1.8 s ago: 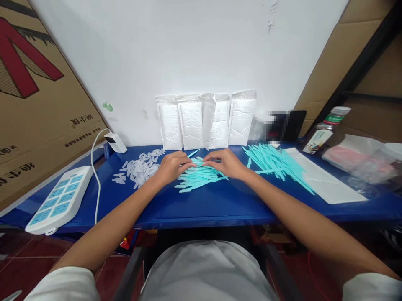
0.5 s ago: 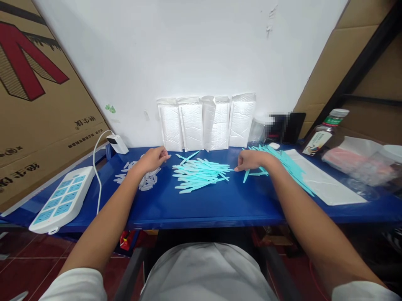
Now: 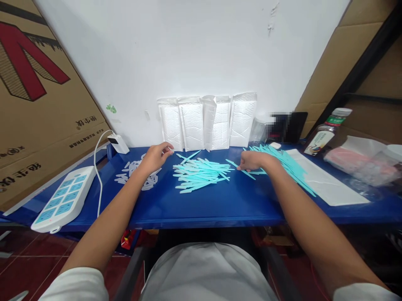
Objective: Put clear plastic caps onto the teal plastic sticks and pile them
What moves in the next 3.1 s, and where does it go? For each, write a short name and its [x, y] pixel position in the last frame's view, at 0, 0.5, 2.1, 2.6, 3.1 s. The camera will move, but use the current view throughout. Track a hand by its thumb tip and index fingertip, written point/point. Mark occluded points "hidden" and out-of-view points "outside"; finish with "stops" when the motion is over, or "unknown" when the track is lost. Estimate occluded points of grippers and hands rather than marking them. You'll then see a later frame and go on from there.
teal plastic stick: [241, 170] [225, 146] hidden hidden hidden
clear plastic cap: [172, 150] [183, 153] hidden hidden hidden
left hand: [174, 152]/[173, 150] [183, 154]/[181, 154] [187, 159]/[186, 159] [164, 160]/[161, 161] [157, 158]/[156, 160]
right hand: [237, 171]/[248, 172] [225, 146]/[223, 147] unknown

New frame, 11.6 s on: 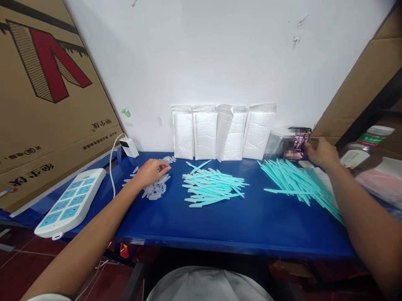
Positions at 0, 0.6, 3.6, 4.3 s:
right hand: [304, 143]/[311, 140] [301, 141]/[308, 132] [303, 148]/[305, 141] [292, 145]/[300, 144]

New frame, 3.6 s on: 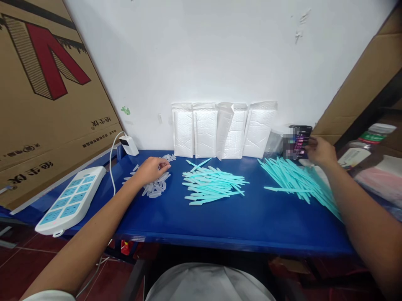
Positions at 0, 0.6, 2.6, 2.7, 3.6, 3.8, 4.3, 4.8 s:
right hand: [304, 147]/[306, 140] [293, 144]/[301, 143] [297, 145]/[305, 141] [304, 144]/[308, 140] [305, 140]/[307, 143] [307, 140]/[307, 142] [305, 141]/[307, 143] [303, 141]/[305, 144]

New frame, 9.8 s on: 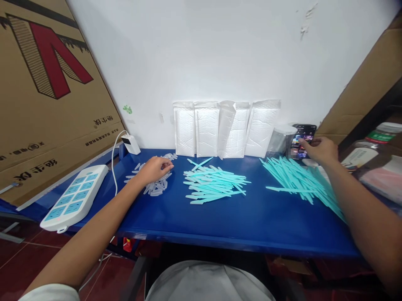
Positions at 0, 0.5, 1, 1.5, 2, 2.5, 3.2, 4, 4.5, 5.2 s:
teal plastic stick: [283, 190] [283, 190] [283, 190] [283, 190] [283, 190] [283, 190] [276, 178] [257, 162] [234, 156] [224, 160]
clear plastic cap: hidden hidden hidden hidden hidden hidden [164, 181] [174, 172] [199, 156] [207, 156]
left hand: [174, 166]/[173, 168] [174, 167]/[173, 169] [174, 166]/[173, 169] [174, 167]/[173, 169] [175, 166]/[173, 168] [173, 171]/[168, 171] [165, 188]/[165, 183] [177, 174]/[170, 176] [196, 162]/[203, 157] [208, 155]/[207, 157]
right hand: [299, 141]/[307, 145] [308, 140]/[311, 143] [311, 138]/[315, 139] [313, 138]/[317, 140] [289, 136]/[293, 138] [282, 194]/[279, 187] [266, 181]/[274, 180] [247, 159]/[251, 161] [227, 153]/[228, 154] [223, 161]/[219, 159]

